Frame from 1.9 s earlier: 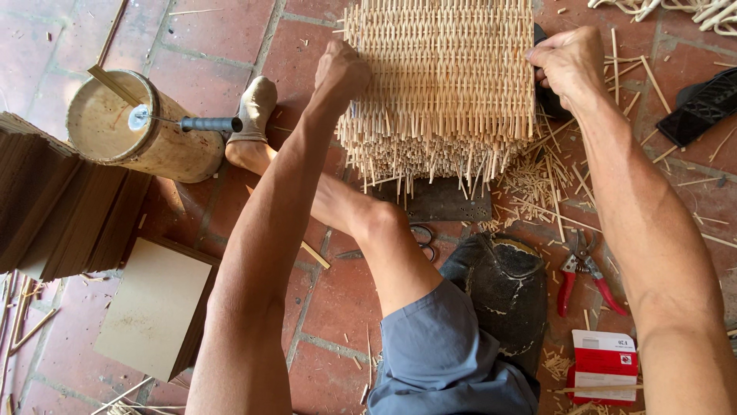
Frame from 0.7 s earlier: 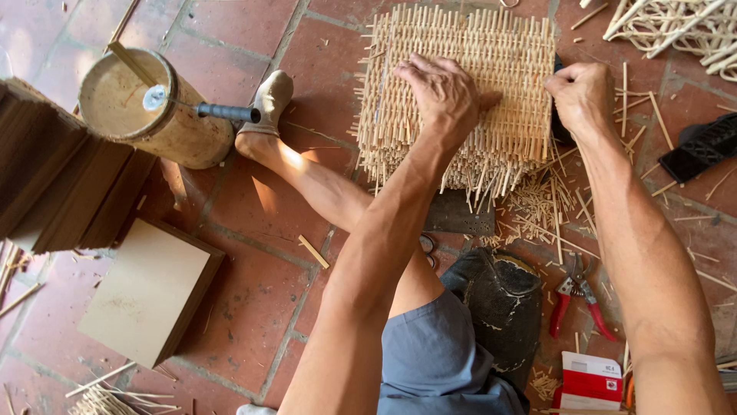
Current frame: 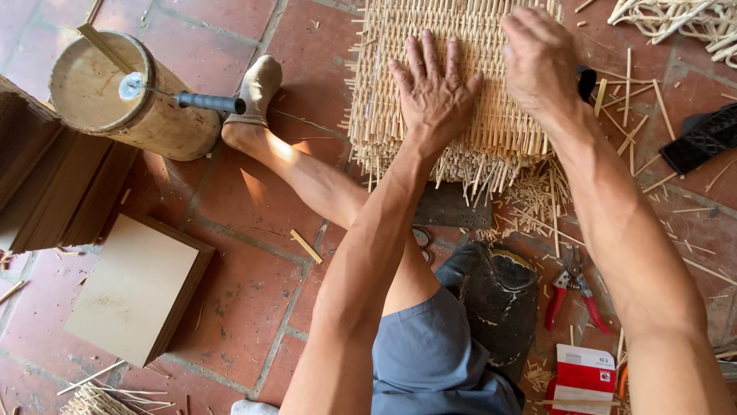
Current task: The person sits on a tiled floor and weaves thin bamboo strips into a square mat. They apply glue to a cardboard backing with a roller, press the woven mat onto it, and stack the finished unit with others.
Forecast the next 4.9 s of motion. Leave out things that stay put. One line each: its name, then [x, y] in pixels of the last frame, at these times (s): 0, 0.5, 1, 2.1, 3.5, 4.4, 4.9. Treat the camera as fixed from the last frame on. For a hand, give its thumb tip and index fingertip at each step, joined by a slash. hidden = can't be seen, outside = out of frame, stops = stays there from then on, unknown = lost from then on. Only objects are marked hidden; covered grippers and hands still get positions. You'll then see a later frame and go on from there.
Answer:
left hand: [480, 73]/[450, 34] [483, 76]/[460, 38] [491, 96]/[459, 48] [208, 283]/[205, 280] [282, 389]/[277, 384] [287, 377]/[285, 377] [253, 374]/[255, 372]
right hand: [511, 42]/[509, 24] [486, 57]/[483, 39] [514, 52]/[515, 34] [494, 16]/[488, 13] [456, 68]/[468, 12] unknown

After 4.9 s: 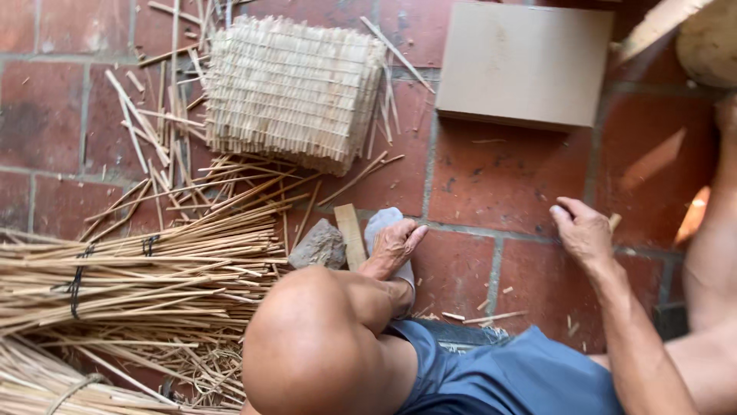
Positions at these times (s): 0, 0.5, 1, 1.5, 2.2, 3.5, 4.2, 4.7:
woven bamboo mat: [288, 86] [288, 86] [287, 84] [436, 151] [488, 223] stops
short flat bamboo stick: [613, 222] [613, 222] [613, 222] [613, 222] [613, 222] [598, 233] [568, 183] [572, 181]
left hand: [419, 237]/[418, 236] [216, 70]/[220, 74] [208, 70]/[205, 64] [332, 140]/[336, 130] [397, 217]/[419, 206] [510, 287]/[529, 242] [521, 302]/[546, 266] [522, 302]/[547, 265]
right hand: [554, 208]/[560, 198] [384, 110]/[380, 108] [342, 87]/[343, 80] [528, 179]/[526, 166] [564, 263]/[560, 250] [595, 246]/[599, 241] [571, 189]/[566, 188] [575, 184]/[576, 182]

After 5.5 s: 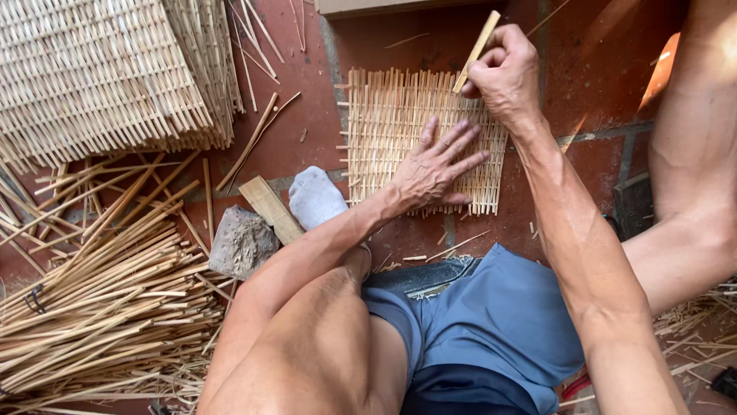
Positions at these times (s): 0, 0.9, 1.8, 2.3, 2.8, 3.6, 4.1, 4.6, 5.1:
short flat bamboo stick: [477, 52] [441, 44] [394, 42] [391, 37] [401, 48] [469, 230] [473, 234] [442, 226] [442, 220]
left hand: [469, 205]/[487, 151] [457, 196]/[474, 142] [448, 192]/[458, 138] [447, 192]/[456, 140] [449, 188]/[456, 140] [474, 177]/[492, 153] [473, 173]/[493, 137] [451, 190]/[476, 139] [449, 191]/[472, 138]
right hand: [480, 60]/[484, 51] [449, 47]/[450, 45] [401, 43]/[400, 38] [403, 36]/[396, 31] [407, 55]/[408, 54] [467, 240]/[474, 235] [469, 244]/[477, 242] [441, 231]/[447, 231] [443, 222]/[444, 227]

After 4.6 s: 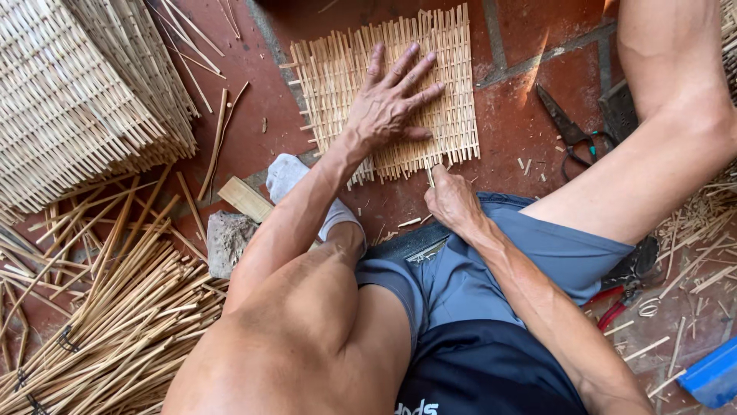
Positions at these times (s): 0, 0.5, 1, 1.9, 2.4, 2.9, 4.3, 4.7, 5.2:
short flat bamboo stick: [432, 180] [431, 175] [426, 182] [420, 161] [390, 178] [391, 179] [448, 146] [492, 130] [493, 126]
left hand: [434, 141]/[446, 81] [432, 143]/[443, 82] [415, 135]/[414, 77] [422, 104]/[413, 53] [399, 109]/[388, 52] [392, 106]/[385, 55] [432, 142]/[427, 84] [443, 148]/[434, 80] [447, 142]/[455, 90]
right hand: [435, 187]/[442, 186] [436, 178]/[438, 182] [431, 190]/[435, 180] [427, 165]/[433, 167] [402, 185]/[406, 183] [401, 185]/[407, 184] [451, 152]/[454, 157] [495, 140]/[496, 142] [497, 137]/[500, 143]

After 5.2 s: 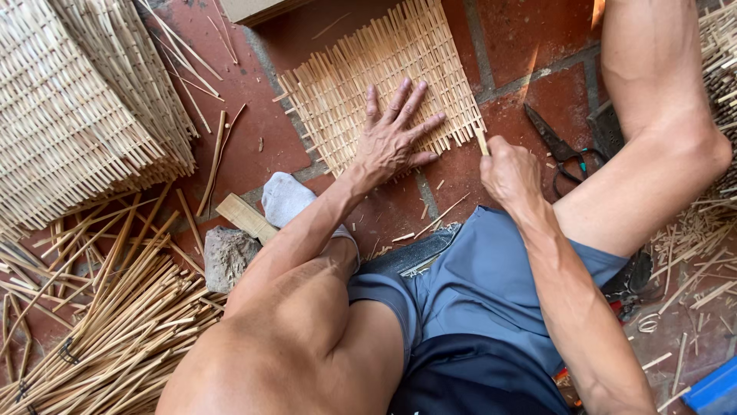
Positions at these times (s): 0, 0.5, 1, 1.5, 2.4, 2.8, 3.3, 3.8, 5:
short flat bamboo stick: [483, 144] [506, 136] [496, 137] [483, 139] stops
left hand: [440, 159]/[446, 109] [419, 177]/[424, 130] [436, 162]/[444, 112] [434, 168]/[446, 121] [365, 102]/[373, 78] [354, 115]/[360, 87] [363, 121]/[363, 90] [356, 122]/[360, 85] [373, 145]/[378, 115]
right hand: [489, 153]/[492, 159] [512, 144]/[516, 135] [414, 28]/[423, 49] [428, 50]/[426, 58] [432, 68]/[424, 61] [380, 155]/[387, 167] [391, 179]/[391, 178] [370, 174]/[372, 174] [361, 190]/[359, 191]

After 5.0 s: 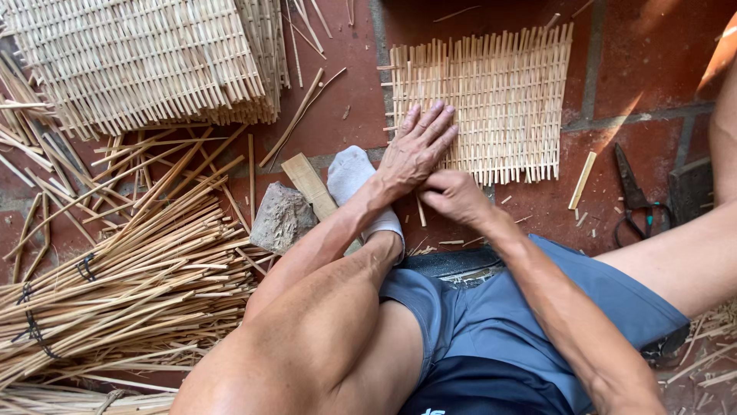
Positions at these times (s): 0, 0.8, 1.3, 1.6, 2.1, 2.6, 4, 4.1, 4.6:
left hand: [441, 151]/[456, 124] [460, 181]/[467, 128] [459, 184]/[465, 128] [453, 186]/[463, 131] [457, 177]/[461, 136] [456, 179]/[461, 136] [443, 84]/[448, 70] [446, 69]/[444, 54] [443, 39]/[435, 5]
right hand: [422, 192]/[419, 193] [414, 50]/[411, 59] [426, 45]/[415, 11] [489, 41]/[481, 35] [446, 72]/[455, 76] [449, 71]/[451, 75] [543, 76]/[541, 68] [556, 74]/[556, 66] [509, 130]/[514, 110]

